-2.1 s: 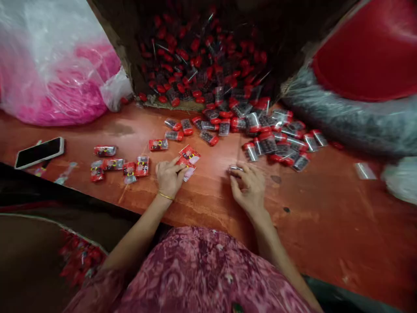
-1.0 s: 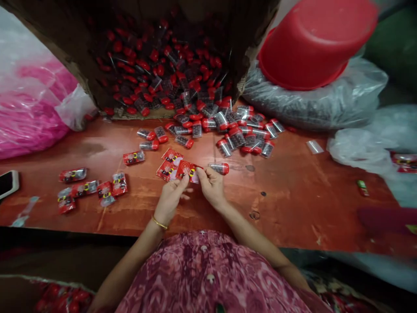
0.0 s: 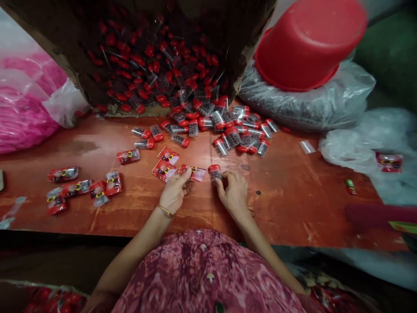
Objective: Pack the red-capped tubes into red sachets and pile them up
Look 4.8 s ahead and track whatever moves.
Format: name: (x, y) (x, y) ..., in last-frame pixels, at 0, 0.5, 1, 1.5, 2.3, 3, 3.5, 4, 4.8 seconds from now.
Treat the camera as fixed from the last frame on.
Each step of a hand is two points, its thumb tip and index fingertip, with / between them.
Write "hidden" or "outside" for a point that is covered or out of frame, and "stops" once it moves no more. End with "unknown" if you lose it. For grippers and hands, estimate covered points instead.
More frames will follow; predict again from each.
red-capped clear tube: (216, 173) (216, 176) (215, 183) (211, 176) (206, 171) (209, 174) (212, 172) (213, 174) (214, 175)
red printed sachet: (192, 173) (188, 171) (192, 174) (190, 167) (188, 156) (191, 161) (197, 159) (198, 160) (200, 161)
left hand: (194, 168)/(191, 174) (189, 166)/(188, 172) (196, 172)/(193, 174) (202, 171)/(198, 170) (201, 162)/(203, 163) (205, 164)/(207, 169) (209, 165)/(210, 169) (205, 166)/(204, 167) (205, 162)/(207, 166)
right hand: (217, 178)/(221, 176) (214, 180)/(217, 177) (216, 183)/(217, 179) (210, 177)/(211, 175) (202, 174)/(201, 174) (205, 175)/(202, 172) (208, 177)/(207, 171) (210, 177)/(209, 175) (211, 177)/(208, 180)

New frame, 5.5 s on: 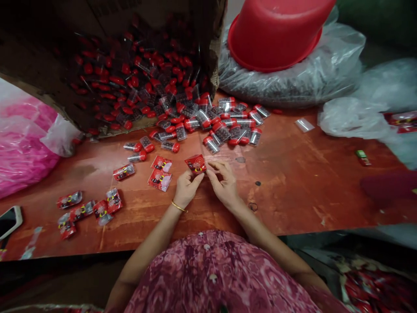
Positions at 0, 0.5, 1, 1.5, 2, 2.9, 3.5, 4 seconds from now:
red-capped clear tube: (206, 170) (205, 172) (206, 170) (205, 178) (204, 184) (214, 192) (210, 189) (211, 183)
red printed sachet: (196, 163) (197, 167) (192, 160) (187, 165) (187, 154) (198, 169) stops
left hand: (205, 174)/(203, 169) (203, 176)/(205, 174) (202, 169)/(201, 168) (179, 154)/(184, 164) (188, 146)/(191, 154) (199, 161)/(201, 170) (202, 164)/(205, 174) (213, 178)/(207, 176)
right hand: (208, 171)/(205, 165) (208, 170)/(203, 170) (205, 175)/(203, 168) (204, 181)/(204, 180) (207, 189)/(206, 186) (215, 190)/(212, 191) (214, 184)/(212, 187) (215, 181)/(211, 182)

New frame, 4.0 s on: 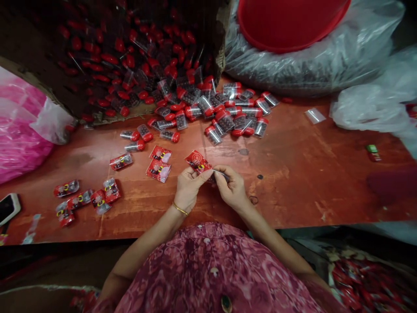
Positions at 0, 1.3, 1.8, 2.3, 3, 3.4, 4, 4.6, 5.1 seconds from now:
red-capped clear tube: (212, 176) (211, 169) (211, 171) (210, 172) (231, 158) (229, 158) (229, 155) (226, 161) (226, 173)
red printed sachet: (199, 163) (201, 155) (201, 157) (203, 158) (208, 171) (203, 177) (207, 168) (192, 162) (192, 159)
left hand: (214, 171)/(207, 168) (200, 165)/(202, 169) (203, 171)/(201, 170) (195, 166)/(195, 166) (203, 170)/(205, 173) (207, 172)/(196, 181) (209, 178)/(207, 173) (191, 162)/(190, 168) (191, 159)/(190, 167)
right hand: (215, 173)/(211, 174) (217, 170)/(210, 163) (218, 170)/(210, 164) (218, 170)/(210, 165) (228, 162)/(227, 159) (225, 163)/(227, 158) (216, 167)/(214, 169) (234, 162)/(223, 154) (222, 180)/(228, 167)

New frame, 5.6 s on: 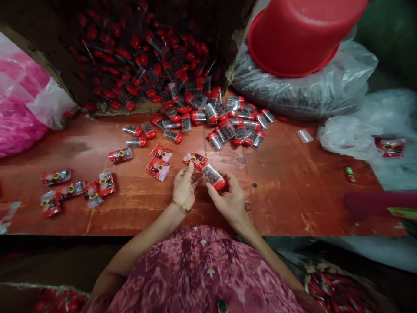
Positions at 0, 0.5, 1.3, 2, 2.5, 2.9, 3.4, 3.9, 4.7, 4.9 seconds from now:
red-capped clear tube: (214, 177) (212, 178) (210, 179) (203, 167) (200, 166) (200, 169) (186, 171) (169, 184) (137, 188) (129, 189)
red printed sachet: (195, 161) (194, 161) (195, 163) (195, 161) (196, 162) (198, 167) (185, 171) (168, 184) (137, 188) (129, 189)
left hand: (196, 161)/(192, 168) (195, 160)/(191, 167) (196, 163)/(191, 171) (202, 163)/(200, 166) (205, 170)/(204, 169) (206, 174)/(208, 175) (188, 174)/(193, 177) (179, 182)/(184, 187) (138, 187)/(132, 177) (141, 183)/(137, 170)
right hand: (209, 185)/(216, 174) (209, 186)/(214, 174) (207, 186)/(211, 174) (207, 175)/(205, 168) (203, 175)/(203, 176) (203, 177)/(202, 173) (193, 174)/(192, 173) (176, 185)/(182, 185) (165, 190)/(166, 197) (189, 173)/(187, 178)

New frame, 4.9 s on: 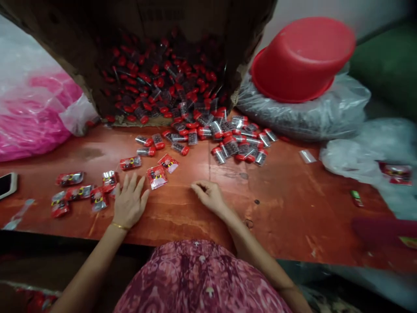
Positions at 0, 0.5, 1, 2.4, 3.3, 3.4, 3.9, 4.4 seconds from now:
red-capped clear tube: (133, 196) (115, 195) stops
red printed sachet: (132, 196) (115, 195) stops
red-capped clear tube: (219, 155) (215, 163) (215, 169) (217, 169) (210, 192) (208, 192) (204, 187) (198, 185)
red printed sachet: (157, 177) (162, 181) (168, 176) (184, 176) (192, 176) (193, 176) (191, 174) (186, 178)
left hand: (147, 190)/(144, 177) (162, 182)/(165, 175) (172, 176)/(173, 175) (186, 178)/(185, 180) (191, 172)/(190, 176) (192, 173)/(190, 178) (195, 175)/(193, 176) (199, 176)/(197, 180)
right hand: (193, 183)/(191, 188) (220, 165)/(214, 158) (208, 181)/(204, 176) (188, 179)/(187, 187) (221, 192)/(214, 191) (219, 192)/(212, 192) (214, 190)/(208, 188) (206, 185)/(201, 185)

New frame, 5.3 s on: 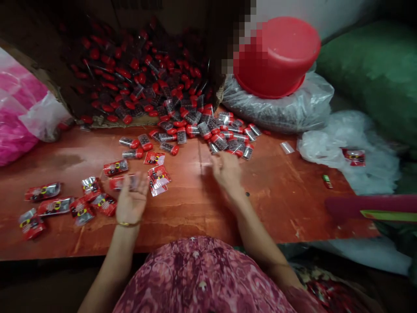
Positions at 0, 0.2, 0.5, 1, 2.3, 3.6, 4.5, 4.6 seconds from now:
red-capped clear tube: (125, 182) (120, 183) (113, 184) (101, 186) stops
red printed sachet: (125, 182) (120, 183) (113, 184) (101, 186) stops
red-capped clear tube: hidden (229, 148) (219, 159) (214, 163) (216, 166) (207, 190) (199, 186) (194, 184)
red printed sachet: (158, 178) (158, 178) (158, 178) (158, 178) (179, 175) (187, 180) stops
left hand: (126, 175)/(133, 177) (73, 190)/(101, 180) (81, 183)/(100, 171) (125, 181)/(136, 177) (177, 175)/(177, 173) (188, 175)/(189, 183) (199, 184)/(197, 183) (198, 183)/(196, 182)
right hand: (211, 159)/(212, 156) (227, 152)/(231, 141) (220, 170)/(217, 163) (206, 176)/(205, 172) (184, 174)/(185, 185) (208, 189)/(207, 187) (205, 186)/(204, 184) (201, 185)/(200, 184)

